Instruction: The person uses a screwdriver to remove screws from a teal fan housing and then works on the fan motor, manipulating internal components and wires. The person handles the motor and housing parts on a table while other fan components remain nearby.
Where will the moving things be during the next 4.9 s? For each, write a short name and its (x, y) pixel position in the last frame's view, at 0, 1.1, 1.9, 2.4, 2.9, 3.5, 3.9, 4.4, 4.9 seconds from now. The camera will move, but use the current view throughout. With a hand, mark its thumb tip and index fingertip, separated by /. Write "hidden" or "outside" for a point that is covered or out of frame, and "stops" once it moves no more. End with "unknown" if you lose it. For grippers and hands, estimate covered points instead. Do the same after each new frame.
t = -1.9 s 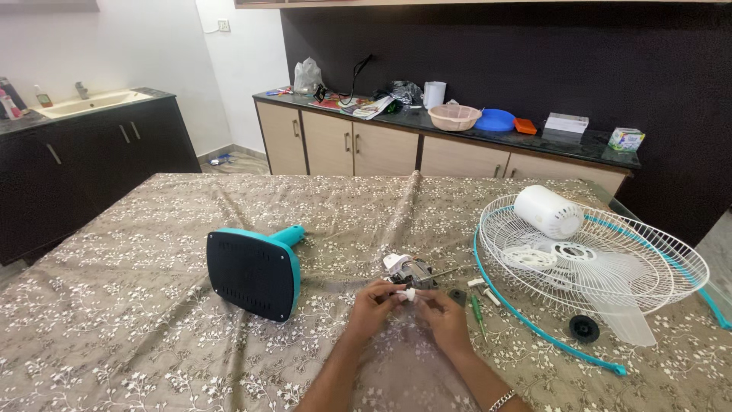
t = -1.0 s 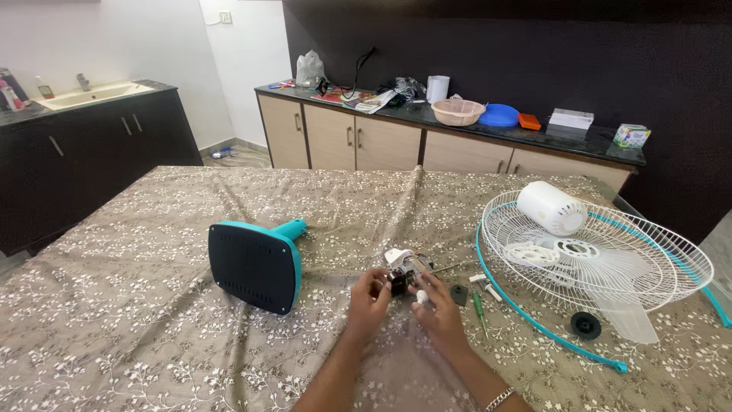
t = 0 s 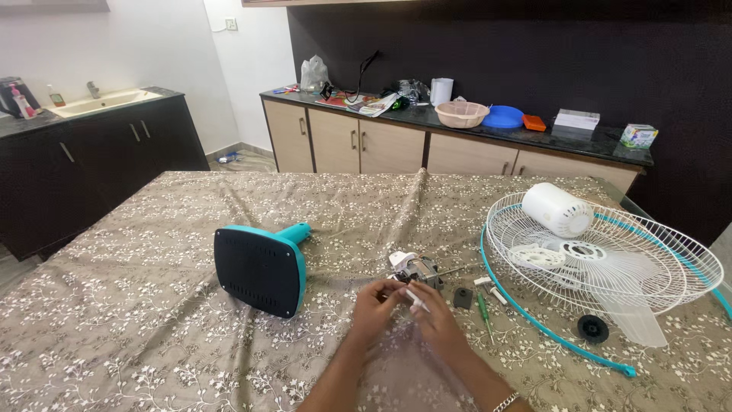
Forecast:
white plastic gear shaft: (416, 300) (413, 297) (402, 292) (403, 287) (401, 285) (401, 284) (409, 288) (407, 285) (404, 285)
left hand: (402, 293)/(405, 288) (378, 276)/(380, 268) (387, 291)/(391, 272) (390, 293)/(395, 275) (409, 298)/(397, 271) (408, 295)/(403, 273) (404, 307)/(405, 278) (400, 301)/(400, 274) (401, 302)/(398, 276)
right hand: (416, 307)/(408, 288) (411, 314)/(410, 290) (402, 305)/(403, 285) (406, 298)/(414, 283) (414, 299)/(428, 277) (411, 304)/(412, 286) (412, 294)/(416, 289) (406, 288)/(412, 287) (404, 283)/(411, 289)

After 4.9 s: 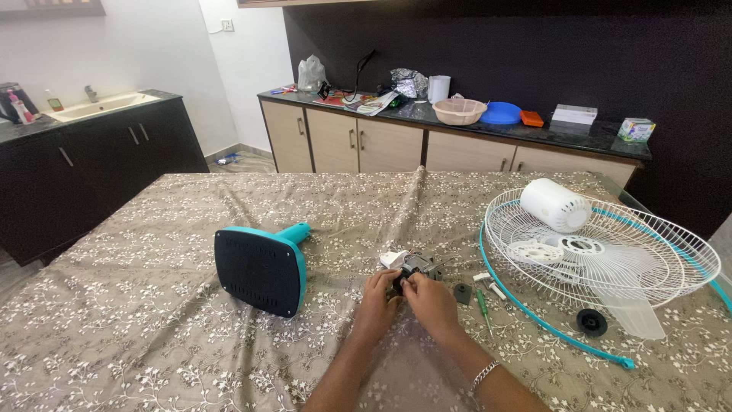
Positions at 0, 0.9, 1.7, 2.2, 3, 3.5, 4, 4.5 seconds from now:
small black gearbox cover: (462, 293) (464, 292) (416, 277) (398, 278) stops
left hand: (402, 300)/(398, 274) (406, 289)/(397, 273) (399, 274)/(398, 268) (402, 291)/(397, 276) (392, 288)/(391, 282) (398, 292)/(393, 269) (397, 288)/(395, 273) (400, 286)/(390, 271)
right hand: (405, 281)/(411, 287) (457, 292)/(464, 271) (432, 284)/(426, 277) (407, 279)/(402, 276) (409, 291)/(413, 279) (409, 295)/(410, 275) (410, 295)/(409, 279) (475, 269)/(479, 267)

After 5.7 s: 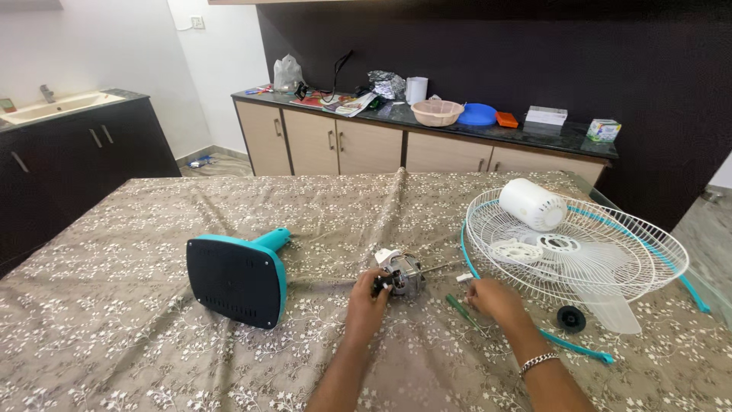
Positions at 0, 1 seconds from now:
right hand: (467, 301)/(472, 299) (401, 284)/(400, 278)

